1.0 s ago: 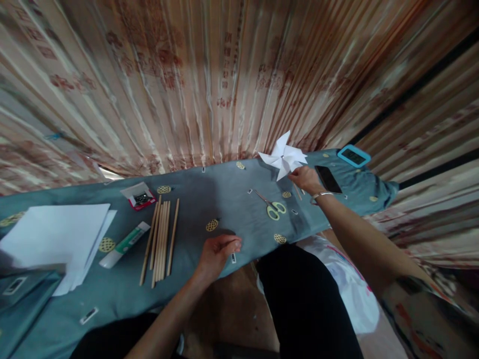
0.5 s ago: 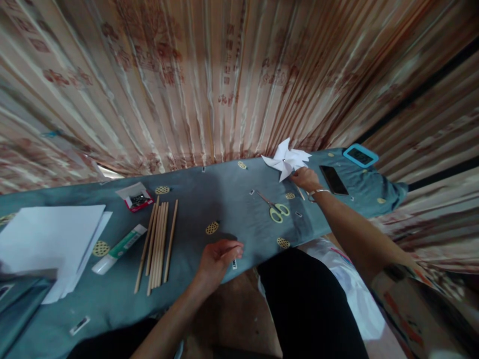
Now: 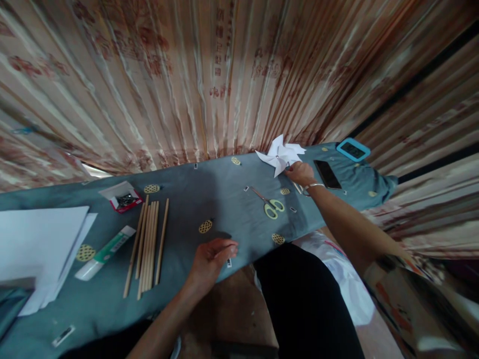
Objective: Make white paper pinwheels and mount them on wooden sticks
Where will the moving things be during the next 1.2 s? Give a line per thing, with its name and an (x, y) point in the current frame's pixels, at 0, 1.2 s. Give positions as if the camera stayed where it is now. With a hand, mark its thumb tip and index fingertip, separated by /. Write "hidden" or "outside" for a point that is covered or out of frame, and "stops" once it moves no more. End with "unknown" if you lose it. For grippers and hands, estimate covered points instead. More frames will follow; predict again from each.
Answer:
white paper pinwheel on a wooden stick: (278, 159) (263, 166)
left hand: (237, 248)/(237, 248) (236, 250)/(238, 266)
right hand: (284, 170)/(291, 172) (211, 208)/(212, 210)

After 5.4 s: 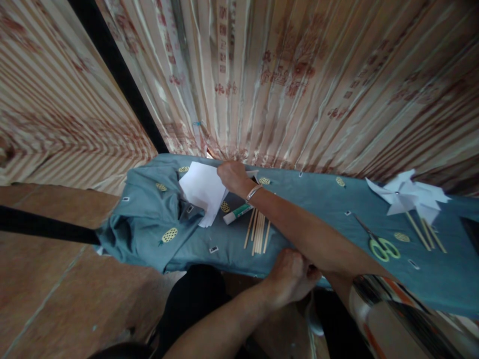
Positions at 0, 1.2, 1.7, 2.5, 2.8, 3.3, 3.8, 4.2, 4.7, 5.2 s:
square sheet of white paper: (204, 187) (326, 229) (329, 234) (316, 234) (312, 233) stops
left hand: (318, 272)/(319, 276) (318, 264)/(329, 249) (326, 251)/(326, 247) (327, 277)/(333, 253) (322, 284)/(326, 252) (322, 285)/(324, 253) (325, 286)/(322, 250) (325, 284)/(321, 250) (321, 281)/(319, 249) (319, 274)/(321, 247)
right hand: (222, 172)/(220, 175) (359, 250)/(353, 252) (368, 258)/(362, 244) (333, 233)/(328, 231) (330, 231)/(325, 229) (329, 231)/(324, 225) (329, 237)/(329, 222) (330, 246)/(335, 227) (326, 246)/(333, 226) (324, 245)/(333, 225)

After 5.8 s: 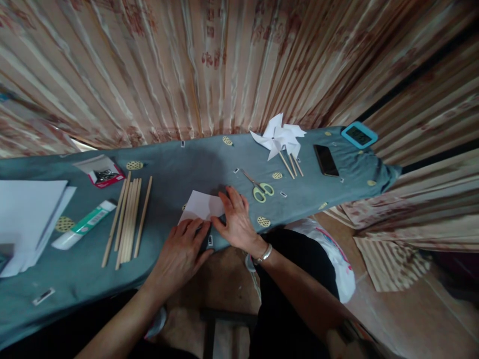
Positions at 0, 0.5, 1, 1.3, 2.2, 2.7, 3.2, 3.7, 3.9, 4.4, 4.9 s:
square sheet of white paper: (200, 208) (199, 212) (202, 212) (203, 213) (202, 213) (201, 213) (201, 213) (202, 212) (202, 211) (205, 212) (209, 217)
left hand: (208, 246)/(208, 224) (197, 254)/(198, 233) (195, 255)/(195, 236) (192, 255)/(193, 240) (175, 256)/(179, 250) (172, 256)/(175, 253) (172, 251)/(173, 248) (182, 242)/(183, 220) (182, 240)/(185, 218) (183, 241)/(185, 215) (187, 245)/(199, 230)
right hand: (212, 218)/(218, 194) (213, 218)/(220, 195) (225, 212)/(231, 191) (232, 209)/(239, 189) (235, 208)/(238, 190) (240, 206)/(239, 189) (245, 202)/(240, 188) (221, 216)/(226, 197) (221, 216)/(225, 198) (226, 209)/(224, 200) (234, 218)/(221, 217)

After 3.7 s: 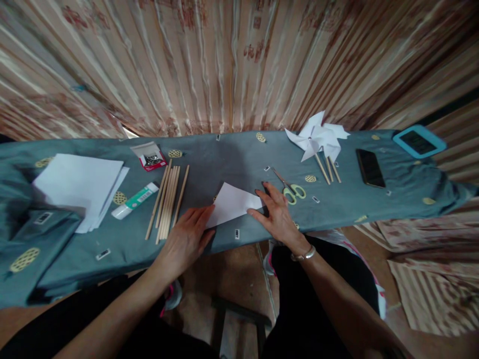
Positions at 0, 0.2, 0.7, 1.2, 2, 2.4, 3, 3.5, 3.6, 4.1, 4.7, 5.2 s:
square sheet of white paper: (231, 203) (232, 203) (236, 204) (239, 209) (237, 210) (240, 209) (240, 220) (243, 211) (245, 211) (246, 212) (247, 212) (240, 212)
left hand: (212, 228)/(215, 208) (213, 227)/(217, 207) (214, 228)/(220, 203) (216, 232)/(228, 221) (218, 215)/(220, 209) (223, 234)/(233, 211) (223, 230)/(235, 232) (228, 221)/(231, 201) (233, 229)/(244, 211) (221, 221)/(228, 210) (232, 228)/(236, 207) (247, 254)/(250, 221)
right hand: (249, 210)/(255, 192) (250, 210)/(254, 193) (255, 204)/(255, 195) (263, 214)/(251, 211) (259, 224)/(249, 217) (252, 226)/(240, 217) (250, 236)/(236, 230) (258, 216)/(258, 206) (258, 216)/(258, 205) (261, 220)/(259, 218) (262, 218)/(261, 221) (262, 215)/(262, 218)

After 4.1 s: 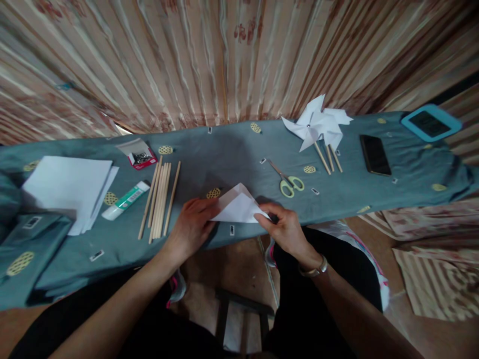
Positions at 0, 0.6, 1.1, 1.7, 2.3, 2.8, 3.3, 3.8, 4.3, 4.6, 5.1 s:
left hand: (215, 218)/(221, 206) (224, 225)/(228, 203) (243, 250)/(244, 217) (242, 252)/(244, 219) (242, 252)/(244, 218) (242, 250)/(243, 218) (240, 250)/(242, 217) (239, 249)/(242, 217) (239, 248)/(243, 217) (238, 250)/(245, 220) (206, 259)/(210, 229)
right hand: (256, 215)/(253, 213) (257, 213)/(256, 216) (256, 210)/(256, 213) (255, 210)/(257, 212) (255, 209)/(257, 211) (255, 208)/(256, 212) (254, 207)/(257, 211) (244, 221)/(252, 201) (270, 217)/(270, 200) (275, 218)/(271, 202) (274, 218)/(270, 204)

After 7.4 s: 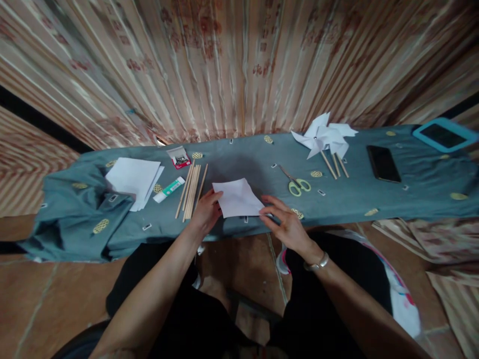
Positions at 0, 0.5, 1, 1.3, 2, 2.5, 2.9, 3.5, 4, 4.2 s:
square sheet of white paper: (237, 198) (243, 199) (233, 184) (220, 161) (235, 181) (216, 159) (225, 160) (230, 163) stops
scissors with light green handles: (294, 182) (294, 182) (292, 184) (275, 196) (248, 204) (254, 217) (253, 212) stops
left hand: (225, 192)/(226, 188) (234, 185)/(231, 186) (220, 176)/(218, 175) (209, 169)/(205, 165) (228, 175)/(223, 175) (206, 166)/(201, 166) (212, 165)/(204, 162) (219, 168)/(212, 168) stops
right hand: (261, 217)/(259, 215) (276, 199)/(271, 202) (296, 190)/(296, 185) (279, 204)/(276, 196) (247, 203)/(246, 213) (257, 219)/(244, 219) (251, 220)/(243, 215) (252, 219)/(244, 212) stops

